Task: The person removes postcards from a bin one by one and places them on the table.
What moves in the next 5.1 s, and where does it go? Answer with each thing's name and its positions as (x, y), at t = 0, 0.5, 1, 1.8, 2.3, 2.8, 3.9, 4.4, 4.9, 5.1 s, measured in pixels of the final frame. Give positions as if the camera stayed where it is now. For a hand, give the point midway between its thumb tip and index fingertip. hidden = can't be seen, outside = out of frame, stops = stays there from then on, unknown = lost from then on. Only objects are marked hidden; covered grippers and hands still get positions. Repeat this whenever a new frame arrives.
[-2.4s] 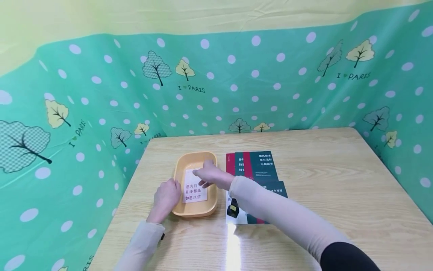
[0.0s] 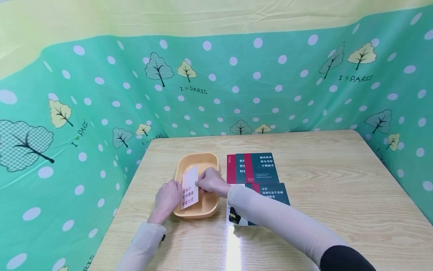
white postcard with red text: (190, 187) (193, 185) (198, 182) (215, 176) (231, 172) (246, 164) (270, 166) stops
right hand: (193, 187) (200, 185) (207, 182) (224, 175) (240, 171) (256, 165) (280, 166) stops

